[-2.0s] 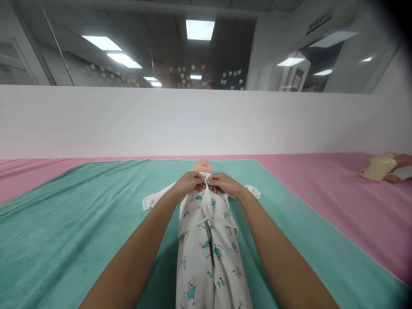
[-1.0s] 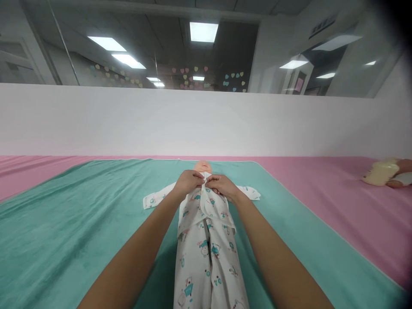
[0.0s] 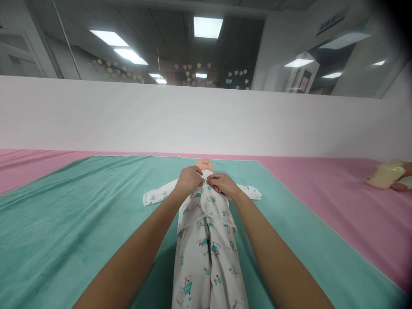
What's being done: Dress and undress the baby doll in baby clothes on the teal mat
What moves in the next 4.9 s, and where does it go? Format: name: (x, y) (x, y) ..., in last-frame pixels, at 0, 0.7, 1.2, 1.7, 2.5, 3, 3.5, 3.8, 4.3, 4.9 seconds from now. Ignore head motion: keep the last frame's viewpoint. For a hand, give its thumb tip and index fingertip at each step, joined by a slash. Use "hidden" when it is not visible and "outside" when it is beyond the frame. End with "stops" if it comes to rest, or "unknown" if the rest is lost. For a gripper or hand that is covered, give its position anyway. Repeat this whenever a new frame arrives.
left hand: (200, 182)/(202, 177) (199, 180)/(205, 177) (205, 178)/(202, 185) (201, 182)/(205, 180) (204, 177)/(201, 178) (201, 174)/(201, 173) (198, 176)/(203, 170) (197, 174)/(200, 169) (203, 173)/(202, 178) (202, 173)/(203, 174)
right hand: (208, 182)/(208, 183) (208, 183)/(209, 182) (208, 182)/(208, 181) (207, 182)/(208, 181) (207, 181)/(207, 182) (205, 180)/(208, 181) (202, 171)/(207, 179) (206, 172)/(208, 178) (207, 173)/(208, 177) (206, 170)/(208, 172)

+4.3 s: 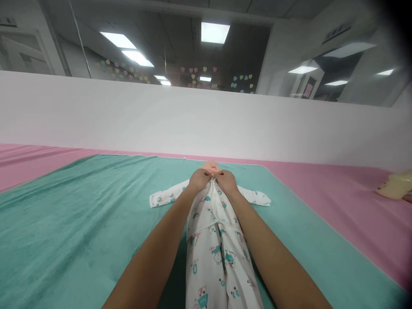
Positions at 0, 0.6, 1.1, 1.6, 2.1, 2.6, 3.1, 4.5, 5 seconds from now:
left hand: (212, 176)/(212, 181) (212, 176)/(213, 177) (213, 174)/(214, 175) (215, 176)/(213, 176) (212, 176)/(212, 174) (212, 175)/(208, 176) (213, 175)/(209, 176) (203, 183)/(213, 181) (181, 194)/(182, 184)
right hand: (217, 176)/(217, 180) (216, 173)/(218, 175) (215, 174)/(216, 176) (214, 177)/(213, 176) (212, 179)/(213, 174) (214, 179)/(214, 174) (215, 179)/(212, 174) (221, 204)/(215, 191) (241, 195)/(239, 186)

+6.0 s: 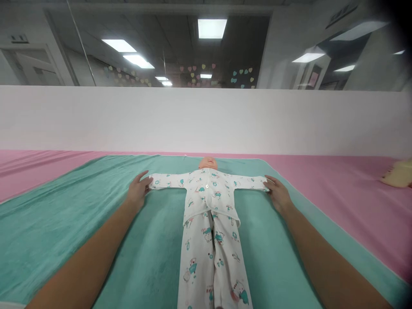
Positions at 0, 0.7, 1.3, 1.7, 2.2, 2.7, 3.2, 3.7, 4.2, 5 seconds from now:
left hand: (154, 179)/(149, 171) (156, 189)/(158, 178) (169, 190)/(179, 181) (170, 190)/(179, 181) (171, 189)/(179, 179) (195, 195)/(200, 181) (205, 219)/(211, 206) (203, 212)/(207, 212) (200, 213)/(199, 217) (186, 222)/(176, 224)
right hand: (264, 182)/(265, 176) (261, 187)/(261, 180) (204, 177)/(202, 177) (200, 177)/(199, 174) (202, 182)/(200, 174) (207, 209)/(206, 184) (220, 224)/(214, 210) (224, 213)/(217, 212) (224, 218)/(218, 216) (239, 221)/(249, 223)

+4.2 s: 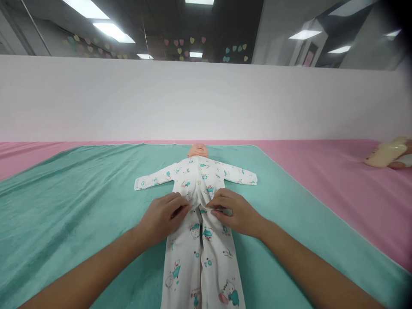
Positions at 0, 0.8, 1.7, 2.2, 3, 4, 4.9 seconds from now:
left hand: (187, 208)/(187, 211) (172, 218)/(160, 222) (168, 186)/(167, 197) (173, 189)/(165, 202) (198, 240)/(199, 244) (204, 269)/(191, 270) outside/(206, 303)
right hand: (215, 212)/(208, 209) (232, 212)/(242, 214) (235, 181)/(237, 197) (223, 192)/(233, 202) (199, 257)/(210, 254) (216, 296)/(219, 299) (249, 306)/(229, 290)

